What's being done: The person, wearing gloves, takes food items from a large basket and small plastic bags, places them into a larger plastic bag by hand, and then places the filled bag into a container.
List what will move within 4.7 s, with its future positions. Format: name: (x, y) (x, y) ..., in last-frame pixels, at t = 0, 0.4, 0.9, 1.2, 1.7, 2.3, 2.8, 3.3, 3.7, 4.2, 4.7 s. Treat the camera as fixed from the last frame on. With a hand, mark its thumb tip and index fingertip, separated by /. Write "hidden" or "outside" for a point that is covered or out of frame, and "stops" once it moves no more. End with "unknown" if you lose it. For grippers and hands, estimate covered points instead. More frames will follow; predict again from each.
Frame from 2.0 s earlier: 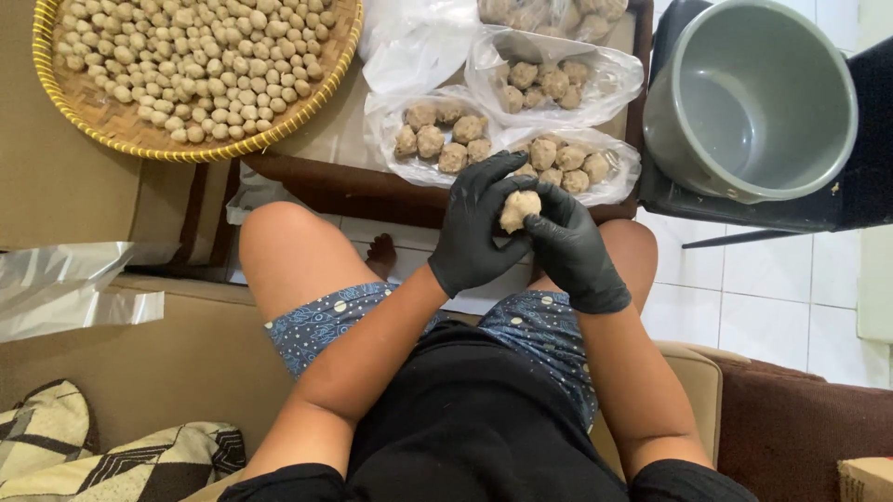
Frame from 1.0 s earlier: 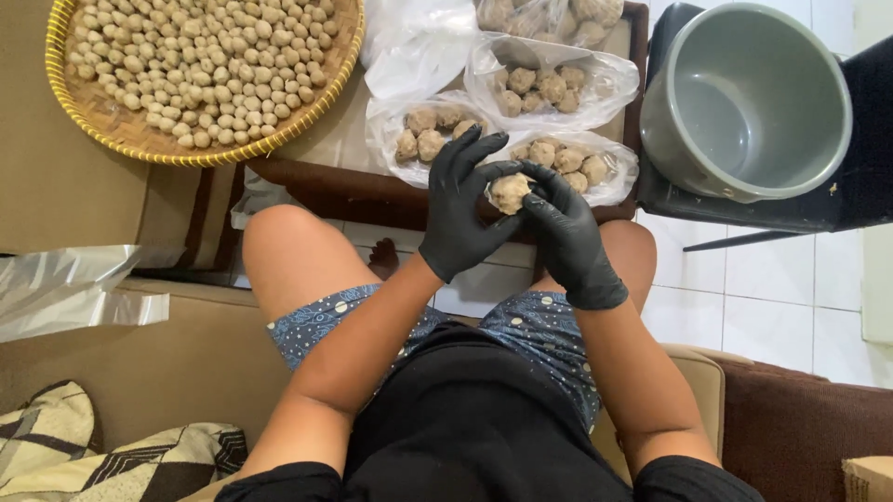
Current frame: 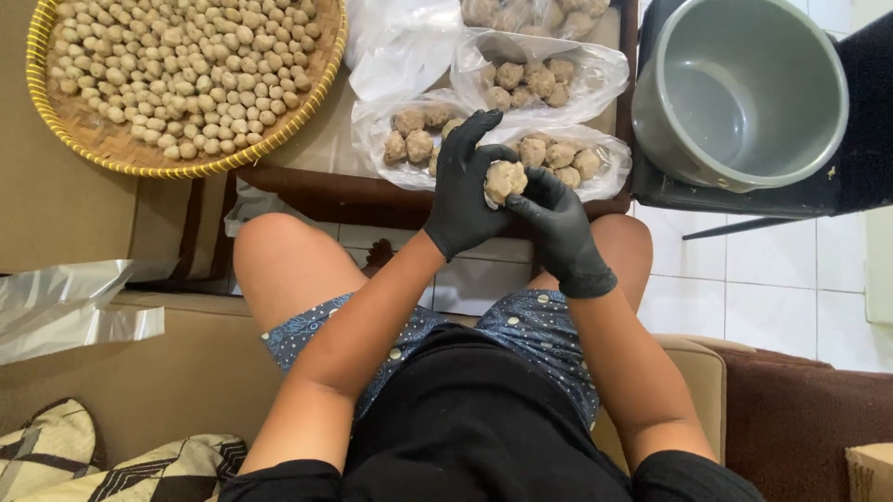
large meatball: (504, 181) (526, 170) (526, 179) (531, 173) (502, 173) (499, 180) (563, 198) (567, 189) (561, 186) (559, 175) (547, 118)
left hand: (541, 205)/(516, 149) (523, 187)/(520, 145) (515, 169)/(512, 167) (512, 165)/(517, 158) (501, 172)/(510, 142) (498, 165)/(506, 159) (506, 184)/(501, 165) (505, 188)/(499, 172) (499, 187)/(494, 173) (489, 186)/(486, 169) (470, 182)/(469, 167)
right hand: (509, 196)/(519, 167) (523, 187)/(540, 152) (519, 194)/(526, 166) (524, 190)/(545, 155) (540, 191)/(552, 161) (537, 191)/(522, 178) (574, 167)/(559, 180) (582, 177)/(567, 164) (572, 173)/(565, 168) (575, 183)/(572, 157) (547, 119)/(556, 108)

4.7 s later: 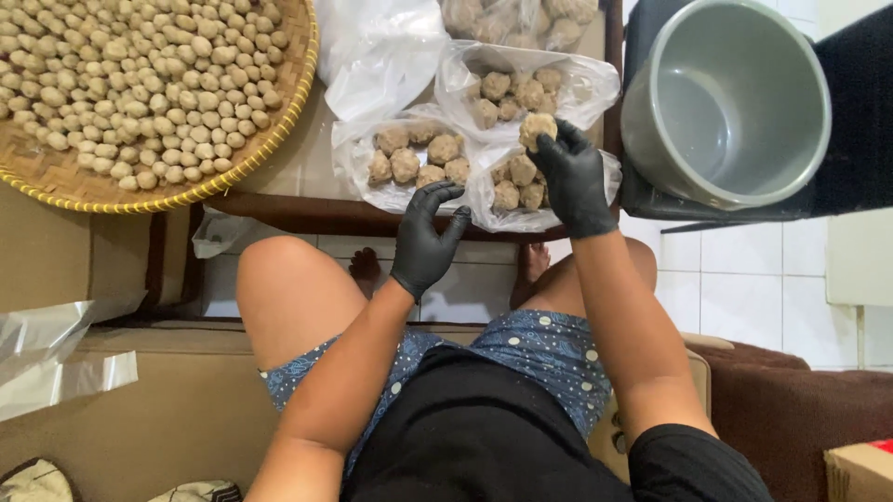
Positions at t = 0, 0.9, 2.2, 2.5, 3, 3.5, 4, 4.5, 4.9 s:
large meatball: (537, 132) (503, 93) stops
left hand: (464, 209)/(462, 193) (458, 198)/(454, 182) (469, 180)/(462, 183) (475, 182)/(468, 184) (472, 180)/(464, 184) (473, 182)/(462, 184) (480, 182)/(470, 184) (475, 184)/(468, 188) (475, 189)/(466, 192)
right hand: (537, 134)/(546, 121) (540, 107)/(540, 103) (507, 220)/(514, 177) (518, 219)/(525, 161) (516, 214)/(519, 165) (513, 183)/(523, 148) (552, 181)/(552, 160) (551, 187)/(559, 164) (522, 200)/(524, 163)

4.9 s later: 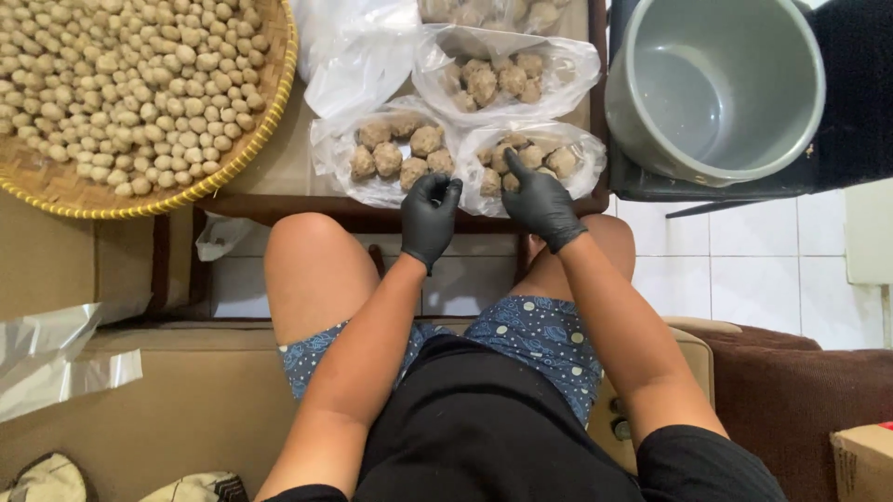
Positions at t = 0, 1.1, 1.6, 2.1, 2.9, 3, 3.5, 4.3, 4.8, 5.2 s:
left hand: (459, 181)/(452, 184) (463, 183)/(457, 189) (461, 183)/(457, 189) (461, 184)/(455, 189) (432, 141)/(432, 154) (429, 126)/(426, 138) (434, 88)/(435, 87) (494, 122)/(490, 111) (499, 140)/(495, 121) (504, 118)/(500, 126)
right hand: (507, 190)/(510, 152) (523, 215)/(538, 178) (556, 184)/(574, 163) (578, 176)/(587, 173) (646, 136)/(649, 133) (659, 121)/(664, 113) (686, 99)/(702, 73) (662, 133)/(660, 129) (593, 133)/(573, 135) (561, 147)/(550, 150)

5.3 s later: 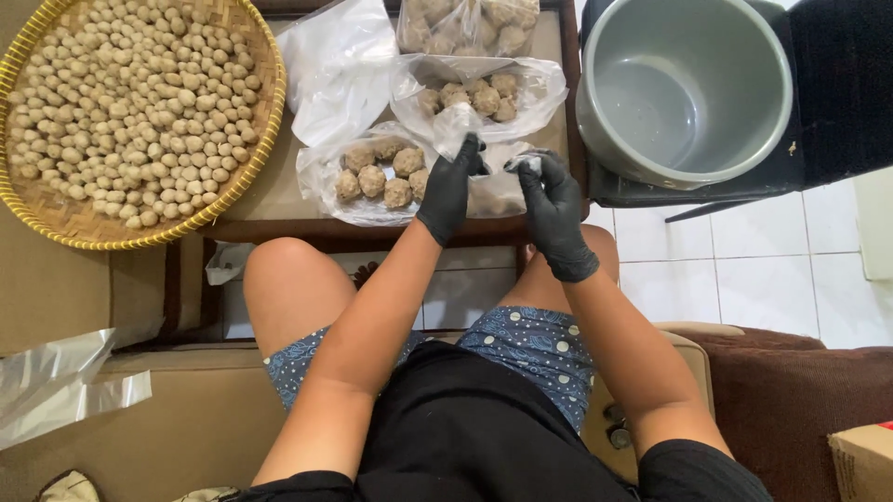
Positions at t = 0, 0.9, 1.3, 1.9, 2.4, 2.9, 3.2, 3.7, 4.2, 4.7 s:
left hand: (481, 134)/(480, 137) (495, 186)/(500, 162) (502, 192)/(506, 171) (488, 191)/(482, 185) (500, 201)/(496, 184) (486, 193)/(484, 193) (455, 193)/(453, 196) (474, 169)/(483, 170) (467, 198)/(460, 192) (463, 197)/(455, 198)
right hand: (518, 159)/(514, 160) (519, 153)/(522, 149) (512, 175)/(510, 170) (519, 191)/(516, 181) (510, 190)/(508, 179) (499, 192)/(502, 184) (542, 172)/(541, 174) (523, 180)/(540, 180) (532, 181)/(553, 183) (536, 177)/(553, 182)

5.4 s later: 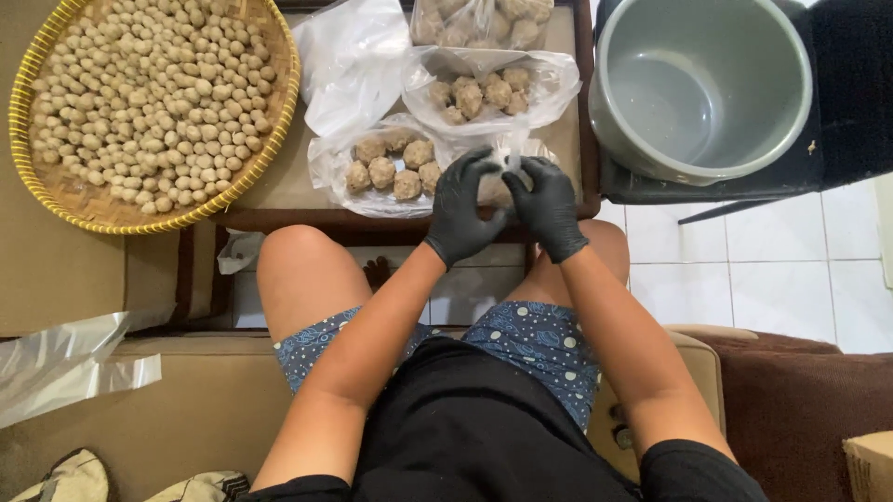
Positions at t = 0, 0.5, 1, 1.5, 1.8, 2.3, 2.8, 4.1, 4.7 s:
clear plastic bag of meatballs: (505, 177) (508, 171) (504, 171) (503, 170) (503, 170) (504, 167) (503, 161) (515, 173) (481, 203)
left hand: (507, 205)/(501, 170) (517, 204)/(506, 170) (506, 199)/(498, 159) (488, 183)/(488, 140) (485, 181)/(489, 141) (503, 183)/(490, 145) (518, 199)/(514, 172) (454, 192)/(468, 194) (451, 153)/(491, 156)
right hand: (499, 175)/(510, 162) (505, 198)/(506, 190) (491, 172)/(504, 136) (500, 169)/(501, 140) (500, 169)/(500, 140) (506, 168)/(514, 139) (513, 190)/(516, 143) (544, 146)/(549, 133) (504, 146)/(536, 137)

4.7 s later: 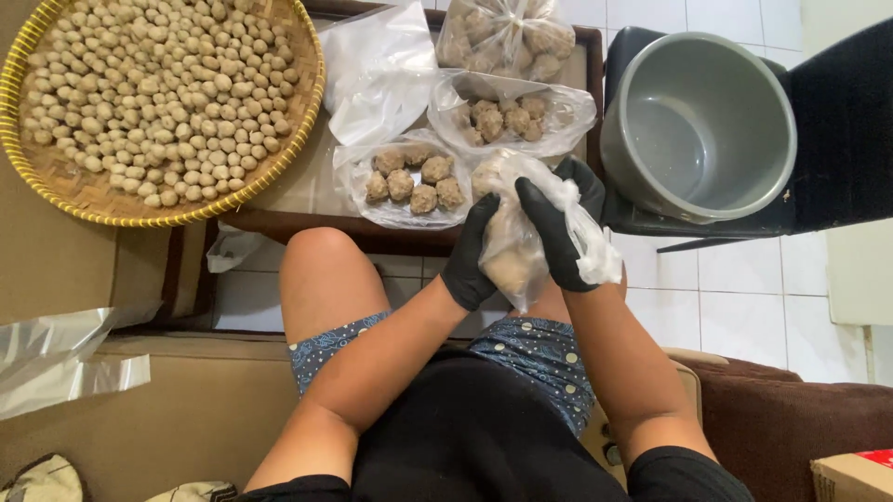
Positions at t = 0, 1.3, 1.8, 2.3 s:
clear plastic bag of meatballs: (519, 223) (538, 188) (587, 209) (758, 121)
left hand: (496, 174)/(532, 180) (566, 248)/(514, 150) (615, 277)/(605, 183) (530, 235)/(516, 178)
right hand: (548, 173)/(579, 167) (589, 180)/(546, 164) (570, 219)/(563, 207) (738, 128)/(740, 110)

